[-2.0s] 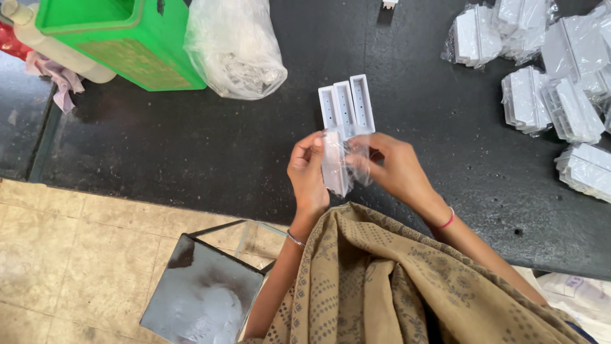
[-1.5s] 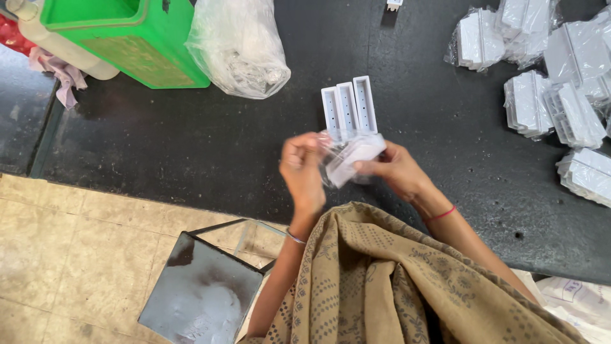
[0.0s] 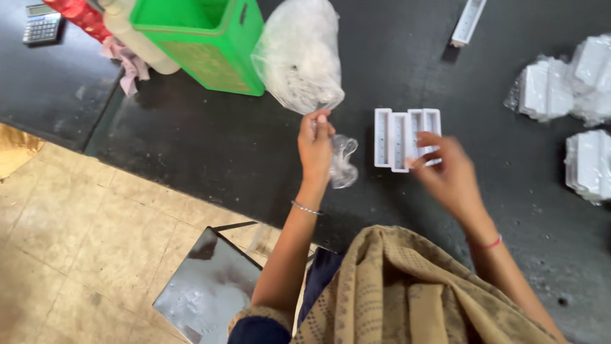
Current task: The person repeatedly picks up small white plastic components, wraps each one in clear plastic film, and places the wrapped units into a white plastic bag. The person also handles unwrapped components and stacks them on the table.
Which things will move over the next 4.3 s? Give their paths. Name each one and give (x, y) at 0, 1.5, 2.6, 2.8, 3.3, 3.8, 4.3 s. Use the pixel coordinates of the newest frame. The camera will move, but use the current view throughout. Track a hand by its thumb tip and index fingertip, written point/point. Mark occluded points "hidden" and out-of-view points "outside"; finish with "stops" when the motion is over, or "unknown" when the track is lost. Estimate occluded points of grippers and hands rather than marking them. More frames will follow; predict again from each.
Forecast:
white plastic casing: hidden (484, 56) (555, 90) (560, 92) (522, 188) (485, 242) (495, 253)
white plastic casing: hidden (467, 58) (532, 90) (538, 94) (500, 191) (460, 238) (466, 245)
clear plastic wrapper: hidden (475, 57) (540, 89) (547, 92) (508, 187) (471, 238) (479, 246)
white plastic bag of wrappers: (300, 57) (262, 35) (319, 69) stops
left hand: (323, 116)/(329, 115) (264, 90)/(257, 72) (329, 181)/(326, 166) (338, 200)/(338, 188) (430, 211)/(435, 203) (447, 240)/(438, 211) (459, 227)/(458, 217)
right hand: (410, 162)/(420, 140) (254, 74)/(245, 58) (510, 108)/(559, 91) (517, 110)/(565, 93) (485, 207)/(521, 193) (483, 250)/(493, 240) (491, 260)/(497, 250)

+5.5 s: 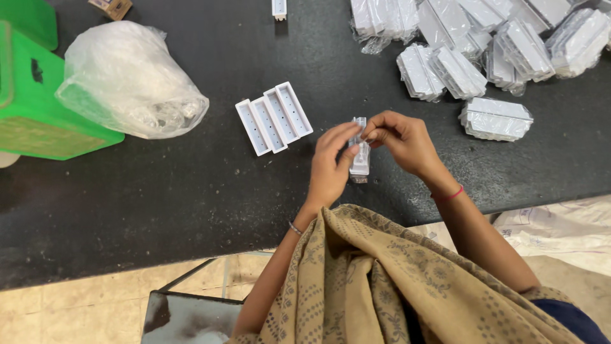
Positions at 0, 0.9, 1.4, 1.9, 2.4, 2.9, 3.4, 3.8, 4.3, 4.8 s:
white plastic casing: (360, 153) (376, 148) (392, 154) (395, 155) (393, 155) (384, 150) (383, 141) stops
white plastic casing: (358, 161) (372, 152) (388, 158) (391, 159) (390, 159) (384, 155) (384, 148) stops
clear plastic wrapper: (359, 151) (374, 146) (392, 153) (395, 153) (392, 153) (384, 151) (384, 141) (388, 137) (388, 138) (386, 141)
left hand: (359, 148)/(358, 128) (367, 145)/(364, 145) (393, 155)/(385, 152) (391, 151)/(388, 149) (387, 150)/(387, 146) (382, 144)/(385, 142) (388, 141)/(389, 141) stops
right hand: (371, 131)/(369, 132) (378, 154)/(382, 145) (402, 151)/(402, 149) (411, 146)/(408, 146) (398, 153)/(397, 145) (392, 147)/(395, 141) (393, 140)/(404, 135) (399, 138)/(403, 137) (402, 141)/(404, 134) (397, 144)/(402, 137)

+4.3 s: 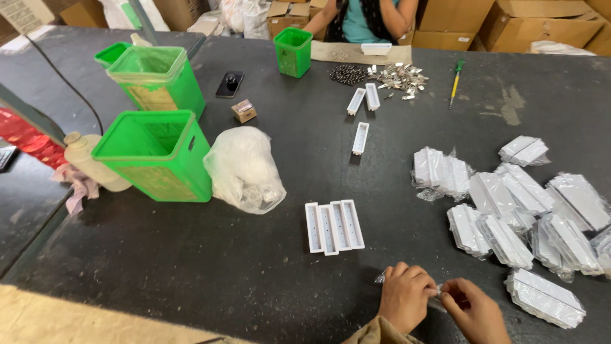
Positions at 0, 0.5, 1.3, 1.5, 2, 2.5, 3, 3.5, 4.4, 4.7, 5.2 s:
white plastic casing: (432, 291) (433, 295) (436, 297) (437, 298) (436, 299) (439, 298) (443, 297) (434, 295) (433, 305) (439, 315) (427, 303)
white plastic casing: (431, 295) (431, 299) (434, 301) (435, 302) (434, 303) (437, 302) (441, 301) (432, 298) (430, 308) (436, 319) (424, 305)
clear plastic wrapper: (434, 290) (433, 294) (438, 295) (438, 297) (437, 297) (440, 297) (444, 296) (434, 295) (433, 305) (439, 315) (427, 303)
left hand: (435, 291)/(432, 291) (433, 291)/(432, 289) (437, 292)/(436, 290) (438, 293)/(436, 291) (438, 294)/(435, 290) (439, 293)/(438, 292) (443, 292)/(441, 289) (425, 290)/(424, 286) (422, 293)/(424, 292) (434, 306)/(445, 306) (438, 301)/(443, 298)
right hand: (444, 296)/(447, 289) (440, 298)/(447, 293) (447, 293)/(447, 292) (446, 302)/(448, 291) (444, 300)/(445, 290) (451, 306)/(450, 292) (455, 293)/(451, 292) (454, 291)/(445, 291) outside/(483, 340) (453, 321)/(442, 298) (434, 316)/(435, 308)

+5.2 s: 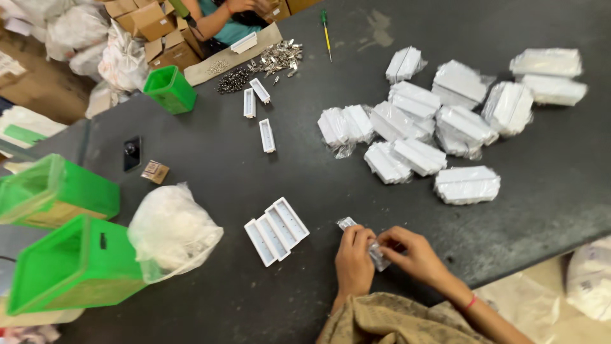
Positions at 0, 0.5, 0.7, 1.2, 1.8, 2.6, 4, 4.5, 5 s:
white plastic casing: (368, 246) (371, 238) (375, 235) (374, 238) (369, 237) (394, 244) (328, 208) (294, 207) (289, 209)
white plastic casing: (367, 248) (366, 241) (368, 238) (367, 241) (359, 242) (363, 258) (253, 288) (251, 282) (254, 280)
clear plastic wrapper: (368, 246) (368, 238) (370, 237) (370, 239) (362, 235) (375, 247) (265, 276) (270, 270) (275, 268)
left hand: (371, 241)/(372, 236) (363, 245)/(363, 242) (351, 243)/(351, 242) (362, 244)/(360, 238) (358, 237)/(357, 229) (353, 240)/(355, 241) (231, 284)/(243, 269) (228, 276)/(242, 262) (244, 263)/(256, 254)
right hand: (383, 251)/(381, 244) (377, 248)/(380, 245) (389, 243)/(394, 241) (385, 241)/(385, 230) (366, 241)/(368, 231) (389, 250)/(383, 232) (313, 213)/(317, 214) (274, 209)/(277, 203) (258, 278)/(266, 252)

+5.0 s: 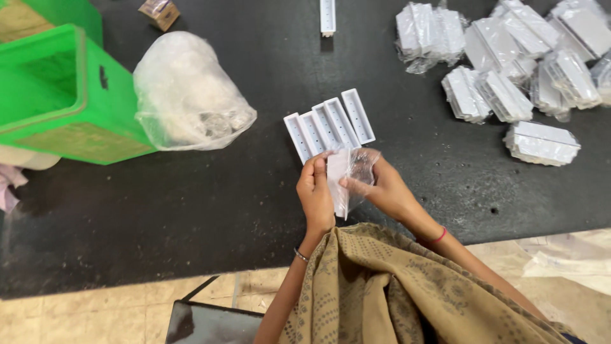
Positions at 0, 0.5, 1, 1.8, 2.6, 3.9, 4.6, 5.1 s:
white plastic casing: (299, 138) (299, 138) (299, 138) (299, 138) (299, 138) (288, 89) (254, 69) (245, 14)
white plastic casing: (314, 137) (314, 137) (314, 137) (314, 137) (314, 137) (302, 89) (267, 68) (257, 13)
white plastic casing: (328, 128) (328, 128) (328, 128) (328, 128) (328, 128) (316, 86) (279, 66) (268, 11)
white plastic casing: (343, 123) (343, 123) (343, 123) (343, 123) (343, 123) (330, 84) (292, 63) (279, 6)
white plastic casing: (358, 116) (358, 116) (358, 116) (358, 116) (358, 116) (341, 75) (300, 50) outside
white plastic casing: (338, 182) (358, 184) (408, 117) (358, 110) (358, 110) (349, 61) (305, 30) outside
clear plastic wrapper: (355, 175) (356, 181) (332, 213) (258, 192) hidden hidden hidden hidden
left hand: (317, 160)/(327, 154) (331, 161)/(335, 162) (299, 171)/(308, 179) (249, 193)/(256, 193) (187, 94)/(170, 78) (314, 109)/(318, 85) (278, 80)/(279, 63) (269, 27)/(268, 5)
right hand: (341, 181)/(348, 156) (358, 192)/(355, 167) (410, 114)/(411, 103) (390, 106)/(395, 96) (369, 168)/(370, 159) (326, 108)/(326, 81) (290, 79)/(288, 57) (274, 19)/outside

